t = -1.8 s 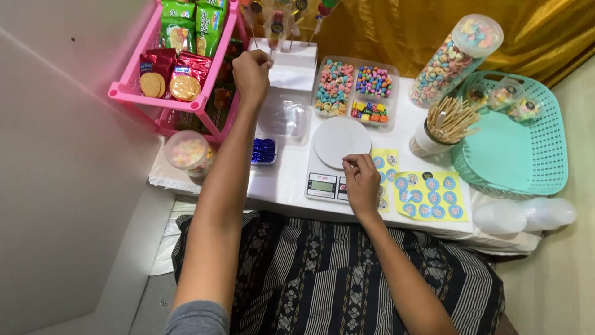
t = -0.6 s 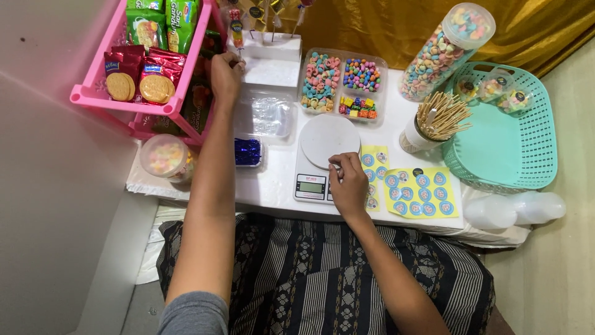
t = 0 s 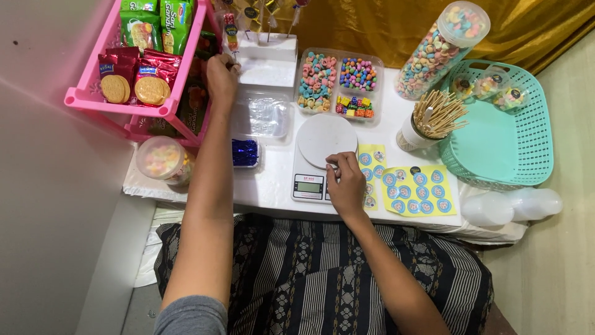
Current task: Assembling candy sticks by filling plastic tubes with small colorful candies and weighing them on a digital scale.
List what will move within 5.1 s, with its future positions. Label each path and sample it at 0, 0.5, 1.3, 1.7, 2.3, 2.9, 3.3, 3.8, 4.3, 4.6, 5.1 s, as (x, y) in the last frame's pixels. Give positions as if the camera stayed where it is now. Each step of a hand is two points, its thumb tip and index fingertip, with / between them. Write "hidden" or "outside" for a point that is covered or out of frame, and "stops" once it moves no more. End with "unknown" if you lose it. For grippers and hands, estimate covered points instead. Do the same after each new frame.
wooden skewer: hidden hidden hidden hidden hidden hidden (466, 130) (510, 144) (520, 146) (492, 145) (345, 167)
red cube candy: hidden hidden hidden hidden hidden hidden hidden hidden hidden (349, 110) (312, 154)
left hand: (234, 71)/(234, 66) (233, 70)/(234, 64) (239, 72)/(226, 51) (296, 143)/(287, 120) (323, 177)/(319, 155) (345, 111)/(351, 102) (348, 93)/(348, 95) (358, 98)/(357, 99) (350, 97)/(349, 98) (343, 108)/(349, 109) (312, 156)/(316, 151)
right hand: (330, 168)/(328, 161) (330, 167)/(328, 160) (330, 167)/(328, 159) (354, 159)/(346, 156) (439, 146)/(451, 129) (453, 134)/(453, 133) (480, 134)/(479, 131) (542, 149)/(541, 146) (562, 164)/(563, 159) (513, 157)/(528, 170) (361, 175)/(362, 172)

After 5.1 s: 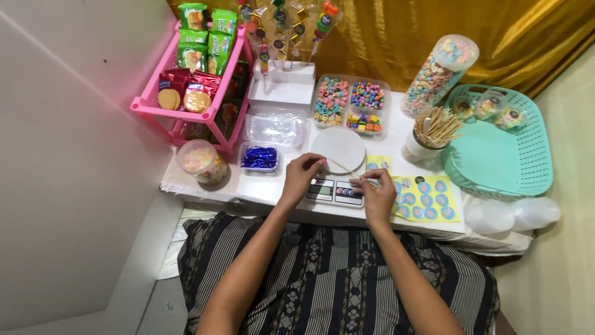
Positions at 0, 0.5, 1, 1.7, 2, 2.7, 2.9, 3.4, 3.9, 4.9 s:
wooden skewer: (351, 173) (346, 184) (339, 180) (339, 181) (339, 182) (337, 181) (337, 180) (340, 181) (348, 190) (362, 183)
red cube candy: (323, 162) (317, 165) (312, 162) (314, 161) (314, 161) (326, 169) (329, 172) (334, 175) (345, 184) (361, 177)
left hand: (322, 163)/(325, 159) (317, 166)/(319, 162) (311, 162)/(314, 159) (313, 162)/(315, 159) (315, 163)/(305, 156) (329, 172)/(325, 170) (331, 174)/(328, 172) (335, 178)/(324, 172) (343, 188)/(327, 178) (339, 168)/(330, 175)
right hand: (365, 179)/(366, 176) (353, 185)/(349, 185) (352, 186)/(349, 185) (350, 187)/(346, 185) (348, 188)/(343, 185) (346, 188)/(341, 184) (346, 188)/(340, 184) (343, 186)/(341, 179) (351, 185)/(345, 185) (362, 176)/(358, 178)

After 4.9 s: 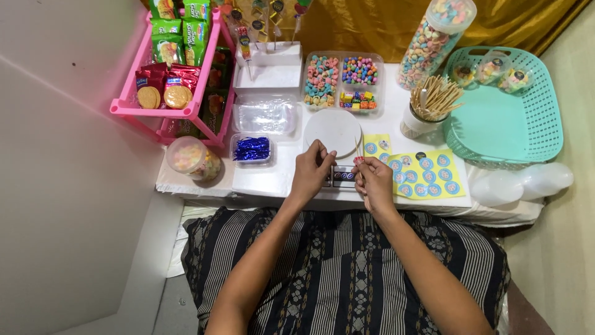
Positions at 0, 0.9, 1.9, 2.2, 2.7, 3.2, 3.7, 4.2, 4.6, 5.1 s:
wooden skewer: (360, 167) (355, 168) (345, 174) (343, 177) stops
red cube candy: (359, 161) (353, 163) (342, 168) (341, 172) stops
left hand: (334, 153)/(326, 161) (347, 93)/(349, 93) (328, 144)/(333, 139) (326, 150)/(329, 142) (322, 147)/(329, 143) (322, 147)/(326, 144) (322, 147)/(329, 142) (321, 149)/(331, 143) (320, 150)/(330, 142) (322, 153)/(332, 147)
right hand: (359, 160)/(356, 162) (353, 165)/(350, 165) (343, 169)/(340, 170) (340, 172)/(338, 173) stops

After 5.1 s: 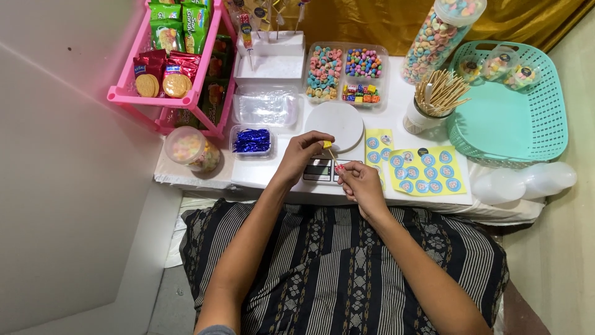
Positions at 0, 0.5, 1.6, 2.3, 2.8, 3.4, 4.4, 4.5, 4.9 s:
wooden skewer: (341, 172) (346, 172) (348, 175) (348, 176) (348, 176) (350, 172) (347, 174) (348, 174) (353, 177)
yellow cube candy: (327, 144) (335, 149) (343, 159) (341, 159) (343, 161) (346, 161) (343, 163) (343, 164) (347, 161)
left hand: (322, 147)/(333, 140) (333, 151)/(332, 134) (340, 162)/(334, 147) (340, 164)/(338, 151) (342, 167)/(334, 150) (333, 151)/(328, 144) (354, 86)/(358, 88) (352, 88)/(357, 88) (343, 107)/(343, 100)
right hand: (340, 169)/(338, 170) (342, 166)/(339, 169) (345, 165)/(340, 169) (350, 159)/(341, 170) (347, 161)/(339, 174) (350, 163)/(345, 169) stops

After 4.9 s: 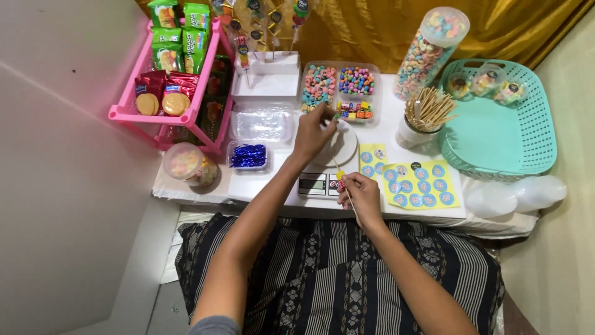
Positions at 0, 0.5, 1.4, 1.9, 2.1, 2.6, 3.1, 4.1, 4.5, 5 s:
green cube candy: (336, 115) (330, 154) (334, 167) (336, 169) (336, 168) (338, 172) stops
left hand: (335, 122)/(335, 116) (330, 161)/(329, 156) (335, 174)/(321, 157) (335, 176)/(327, 162) (334, 176)/(327, 163) (338, 179)/(330, 166) (337, 178)/(337, 170) (342, 103)/(348, 101) (345, 99)/(347, 99) (345, 98)/(346, 98)

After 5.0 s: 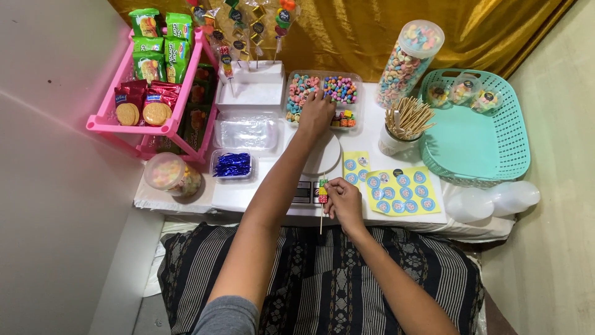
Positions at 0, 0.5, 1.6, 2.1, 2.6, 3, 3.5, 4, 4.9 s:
left hand: (329, 106)/(331, 106) (333, 114)/(336, 112) (333, 116)/(330, 113) (334, 104)/(331, 111) (310, 158)/(310, 173) (310, 162)/(311, 176) (309, 164)/(312, 178) (307, 166)/(311, 175) (306, 168)/(310, 166)

